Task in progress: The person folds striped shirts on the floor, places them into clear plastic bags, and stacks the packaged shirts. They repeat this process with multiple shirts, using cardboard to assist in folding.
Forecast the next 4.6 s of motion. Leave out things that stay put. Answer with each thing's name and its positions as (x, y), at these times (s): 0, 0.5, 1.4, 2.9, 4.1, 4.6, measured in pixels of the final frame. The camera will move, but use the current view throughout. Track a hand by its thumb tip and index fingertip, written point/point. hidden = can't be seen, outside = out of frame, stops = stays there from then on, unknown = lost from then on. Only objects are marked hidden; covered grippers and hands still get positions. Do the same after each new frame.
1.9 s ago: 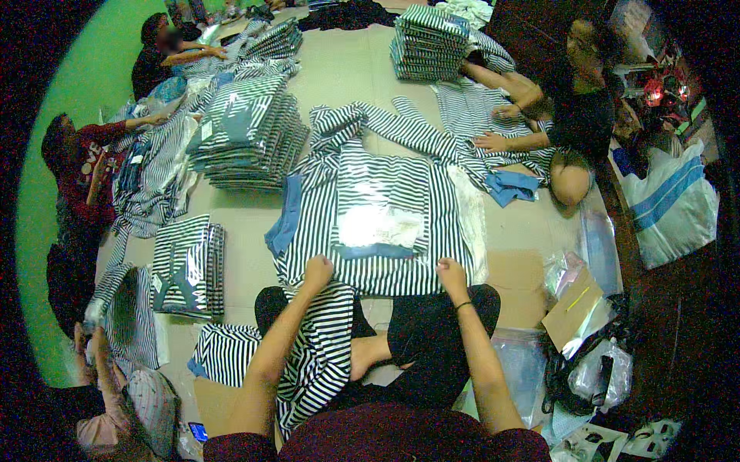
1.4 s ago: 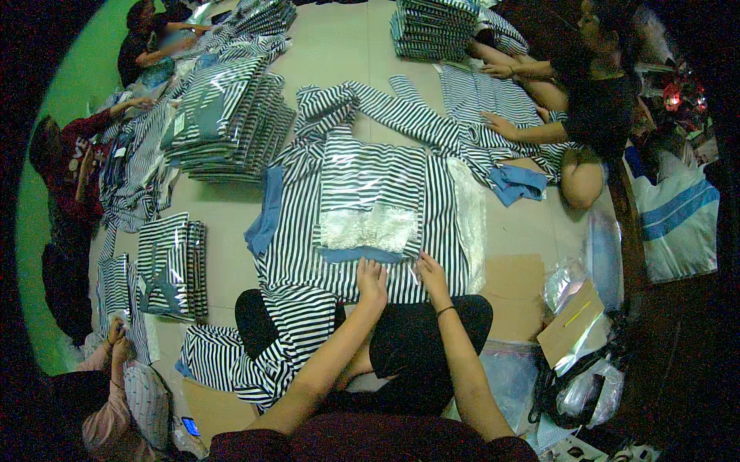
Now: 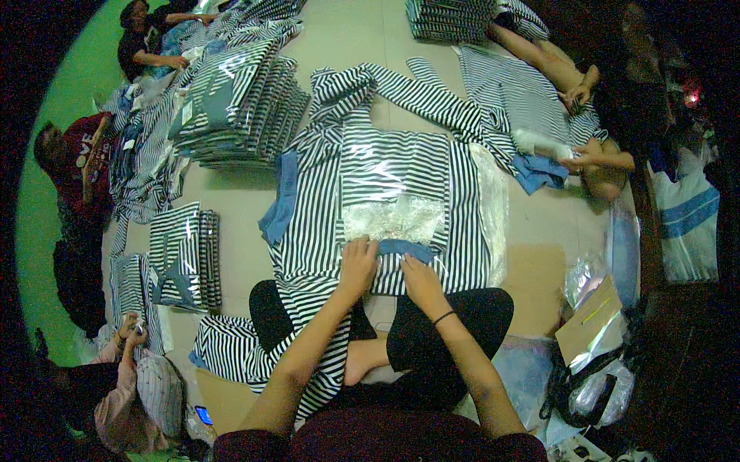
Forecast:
folded striped shirt in clear plastic bag: (393, 196) (396, 194) (399, 196) (396, 191) (397, 190) (395, 178)
left hand: (373, 260)/(375, 243) (377, 255)/(380, 245) (398, 294)/(402, 269) (396, 285)/(397, 266) (351, 234)/(339, 241) (339, 247)/(340, 249)
right hand: (409, 274)/(405, 261) (387, 259)/(384, 235) (395, 243)/(396, 221) (402, 248)/(396, 223) (414, 237)/(422, 213) (395, 241)/(393, 228)

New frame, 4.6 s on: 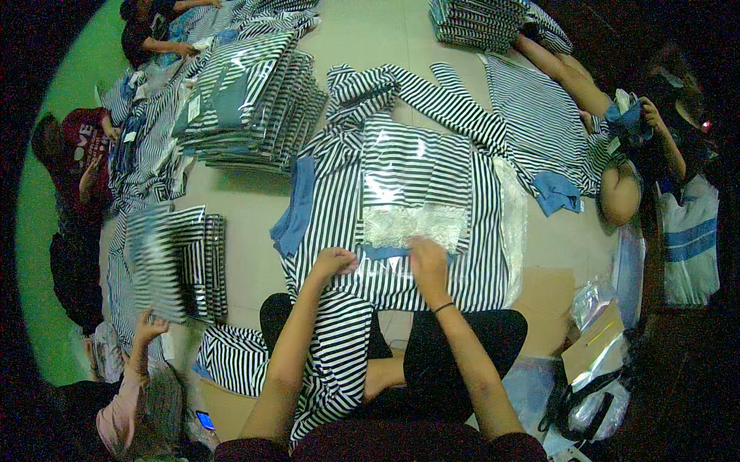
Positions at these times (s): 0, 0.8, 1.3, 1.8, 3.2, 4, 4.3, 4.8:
folded striped shirt in clear plastic bag: (416, 191) (414, 195) (413, 198) (414, 198) (412, 199) (426, 225) (415, 231) (412, 236)
left hand: (354, 259)/(354, 260) (351, 259)/(353, 263) (343, 260)/(343, 261) (344, 259)/(345, 252) (381, 257)/(373, 227) (363, 155)/(337, 123) (398, 226)/(397, 202) (400, 239)/(405, 219)
right hand: (413, 256)/(412, 243) (363, 272)/(360, 266) (555, 365)/(563, 366) (472, 273)/(469, 269) (396, 269)/(396, 243) (501, 182)/(505, 170) (427, 235)/(439, 211) (413, 250)/(426, 226)

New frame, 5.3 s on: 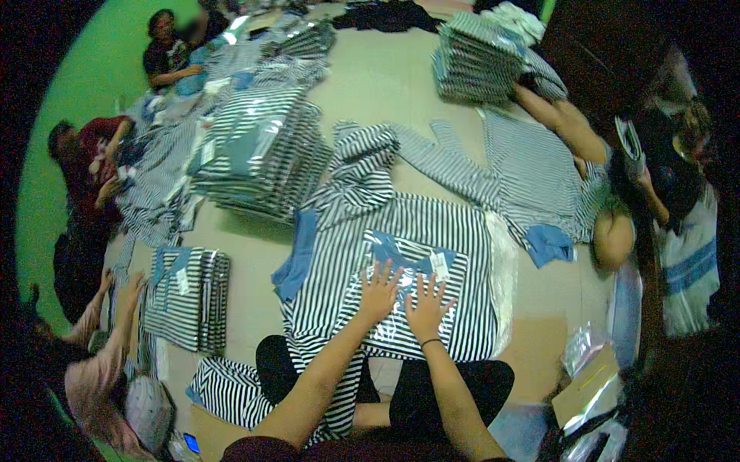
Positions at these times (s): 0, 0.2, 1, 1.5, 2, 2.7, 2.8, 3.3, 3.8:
folded striped shirt in clear plastic bag: (410, 289) (408, 286) (350, 269) (232, 82) (239, 131) (242, 123) stops
left hand: (398, 289)/(400, 269) (388, 283)/(375, 264) (291, 334)/(280, 324) (300, 342)/(290, 334) (301, 344)/(291, 336) (291, 341)/(282, 332) (295, 341)/(282, 328) (346, 354)/(342, 340) (333, 283)/(327, 261)
right hand: (409, 297)/(421, 276) (412, 300)/(425, 275) (391, 232)/(397, 195) (229, 116)/(211, 104) (238, 175)/(222, 149) (375, 340)/(375, 312) (407, 364)/(414, 335) (484, 318)/(490, 306) (483, 229)/(480, 213)

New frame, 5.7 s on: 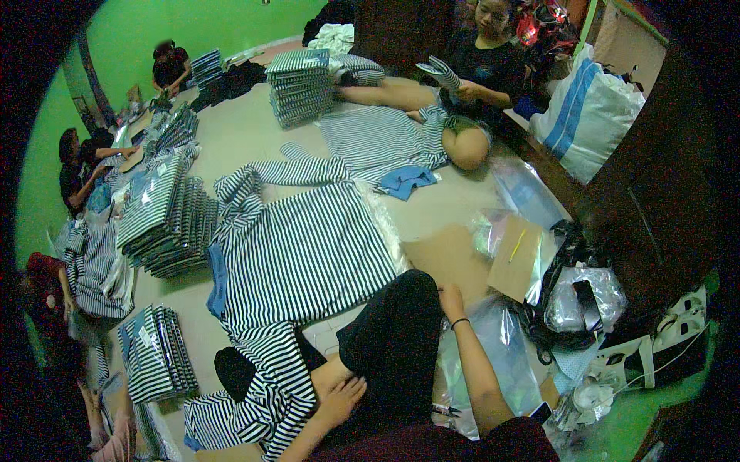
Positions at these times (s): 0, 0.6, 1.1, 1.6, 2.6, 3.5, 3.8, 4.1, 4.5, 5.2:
striped long-sleeve shirt with blue collar: (303, 254) (303, 254) (303, 254) (303, 254) (342, 251) (315, 240) (320, 246) (311, 244) (304, 241) (297, 241)
brown cardboard folding sheet: (446, 263) (436, 264) (305, 269) (263, 263) (265, 257) stops
left hand: (358, 402)/(362, 384) (381, 343)/(377, 328) (282, 289)/(280, 277) (227, 247)/(223, 239) (229, 213)/(224, 219) (246, 328)/(235, 328) (258, 313)/(253, 280) (259, 315)/(257, 283) stops
right hand: (437, 290)/(437, 288) (482, 273)/(483, 261) (356, 329)/(330, 307) (300, 301)/(284, 291) (359, 181)/(363, 176) (270, 316)/(253, 295) (279, 335)/(269, 330) (320, 402)/(306, 401) (311, 400)/(298, 398) (292, 391)/(288, 387)

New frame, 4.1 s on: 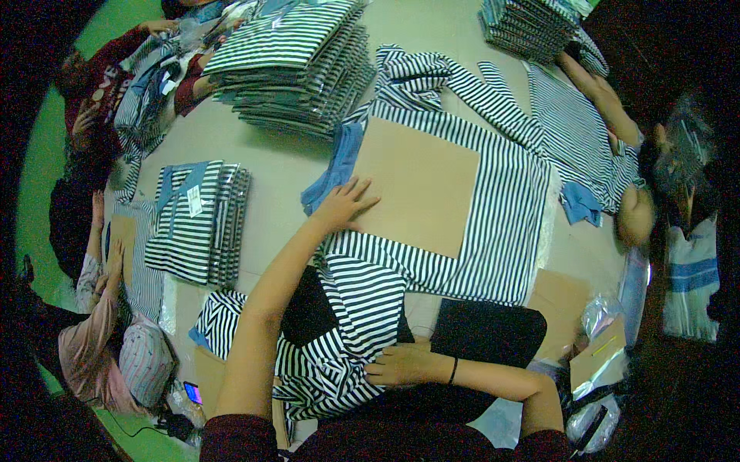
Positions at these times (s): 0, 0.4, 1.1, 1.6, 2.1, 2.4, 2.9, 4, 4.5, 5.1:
striped long-sleeve shirt with blue collar: (483, 214) (483, 208) (482, 209) (438, 238) (436, 233) (435, 231) (430, 244) (443, 205) stops
left hand: (358, 231)/(379, 197) (363, 229)/(378, 196) (358, 229)/(379, 200) (358, 208)/(366, 190) (350, 207)/(354, 186) (341, 202)/(345, 184) (356, 204)/(350, 194) (336, 199)/(338, 192) (341, 200)/(348, 188) (341, 232)/(359, 203)
right hand: (382, 384)/(368, 376) (378, 382)/(365, 373) (374, 382)/(371, 372) (440, 172)/(444, 165) (524, 272)/(526, 263) (529, 257)/(539, 249) (441, 100)/(451, 102) (534, 199)/(532, 200) (532, 227)/(542, 215) (517, 278)/(512, 256)

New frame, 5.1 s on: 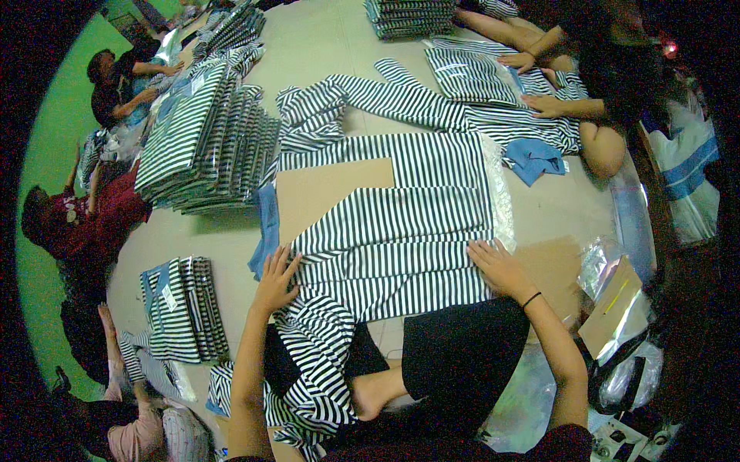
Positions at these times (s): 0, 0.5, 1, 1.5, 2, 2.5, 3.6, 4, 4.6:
striped long-sleeve shirt with blue collar: (387, 225) (382, 224) (383, 227) (355, 211) (378, 203) (383, 208) (371, 212) (358, 235) (363, 237)
left hand: (297, 284)/(301, 254) (292, 287)/(307, 258) (342, 221)/(332, 195) (346, 221)/(335, 195) (294, 218)/(291, 201) (289, 216)/(300, 208) (386, 380)/(386, 370) (378, 387)/(370, 378) (373, 389)/(377, 378)
right hand: (487, 267)/(472, 247) (489, 260)/(476, 247) (334, 135)/(352, 123) (347, 188)/(338, 181) (457, 145)/(448, 139) (487, 173)/(484, 167) (395, 386)/(391, 362) (396, 380)/(391, 371) (401, 384)/(395, 375)

